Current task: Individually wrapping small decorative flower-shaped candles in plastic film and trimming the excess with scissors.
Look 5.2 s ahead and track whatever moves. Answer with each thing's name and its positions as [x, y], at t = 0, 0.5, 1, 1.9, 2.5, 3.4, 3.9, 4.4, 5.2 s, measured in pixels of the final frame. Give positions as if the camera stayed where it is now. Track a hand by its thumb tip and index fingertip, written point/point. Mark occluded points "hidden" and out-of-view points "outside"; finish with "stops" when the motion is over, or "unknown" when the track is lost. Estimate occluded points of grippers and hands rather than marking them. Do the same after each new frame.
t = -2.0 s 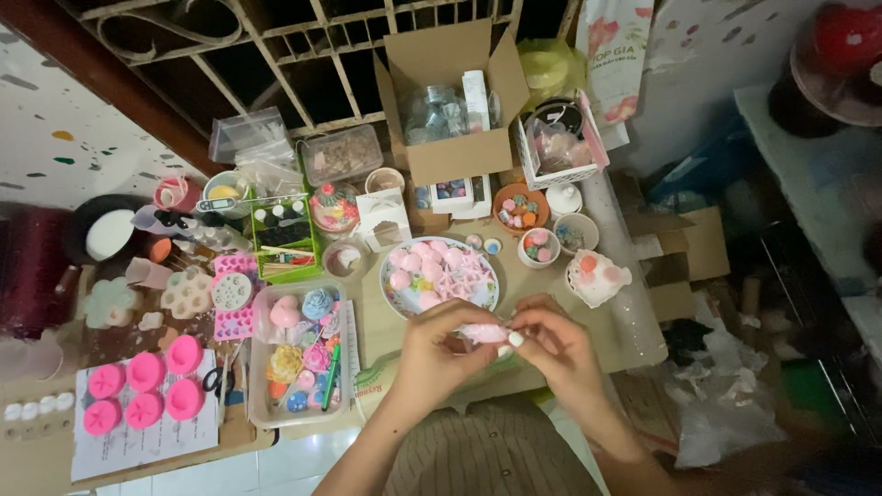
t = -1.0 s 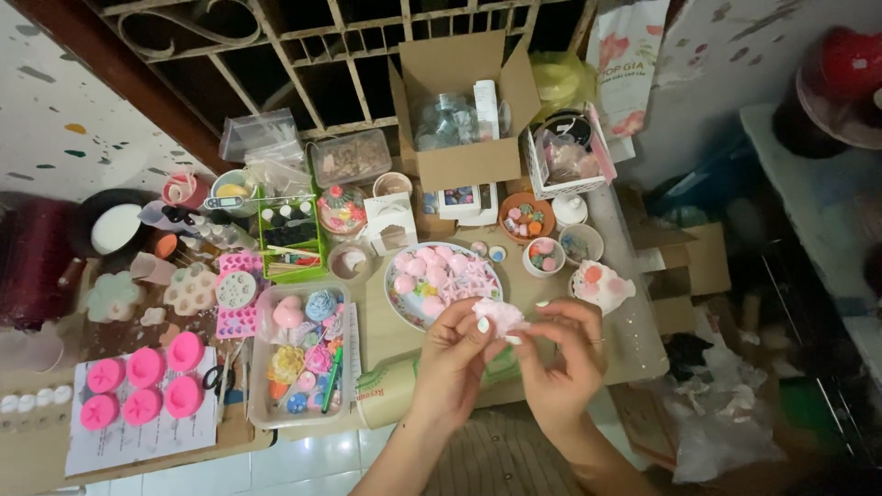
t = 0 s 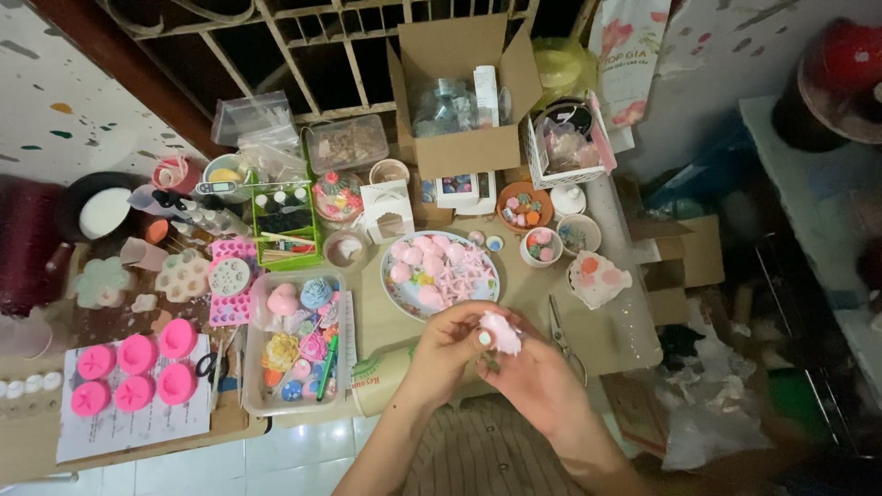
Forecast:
pink shell-shaped candle: [500, 332] [499, 332] [502, 343] [452, 352] [419, 273] stops
roll of plastic film: [407, 373] [407, 373] [407, 373] [407, 373] [407, 373] [423, 356] [429, 364] [429, 365] [421, 349]
left hand: [493, 337]/[503, 316] [493, 339]/[494, 314] [492, 348]/[499, 333] [440, 349]/[436, 340] [382, 324]/[388, 321] [348, 384]/[344, 381] [420, 358]/[418, 342] [416, 346]/[418, 341] [412, 346]/[415, 341]
right hand: [517, 333]/[507, 312] [525, 340]/[527, 322] [521, 323]/[516, 319] [473, 352]/[463, 356] [418, 274]/[419, 264] [498, 318]/[503, 310] [455, 347]/[454, 340] [452, 344]/[450, 336] [427, 302]/[422, 286]

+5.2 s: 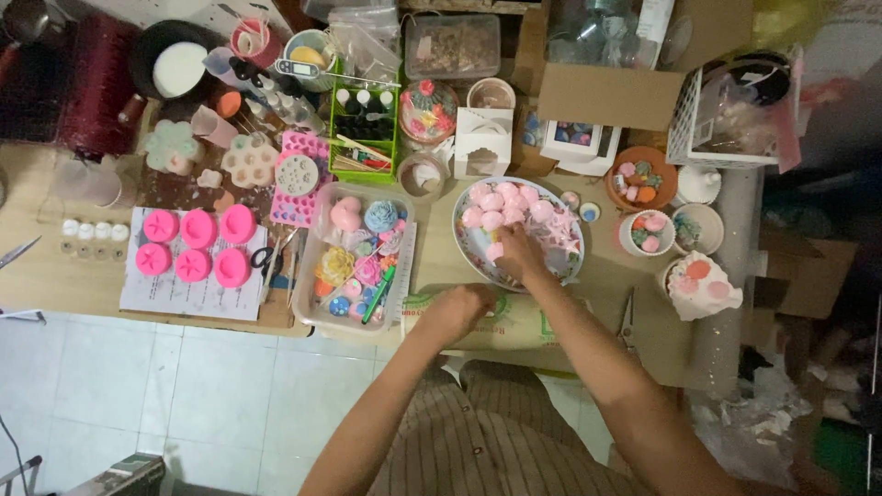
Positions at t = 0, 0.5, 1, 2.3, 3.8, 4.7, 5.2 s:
pink shell-shaped candle: [495, 251] [488, 303] [487, 301] [495, 309] stops
left hand: [484, 309]/[488, 304] [487, 299]/[496, 295] [486, 296]/[492, 291] [488, 290]/[500, 276] [493, 325]/[497, 309] [489, 316]/[498, 308] [491, 317]/[498, 310]
right hand: [501, 255]/[500, 236] [497, 301]/[491, 294] [508, 293]/[493, 294] [496, 320]/[497, 302] [505, 300]/[505, 294] [603, 329]/[606, 331] [607, 377]/[630, 368]

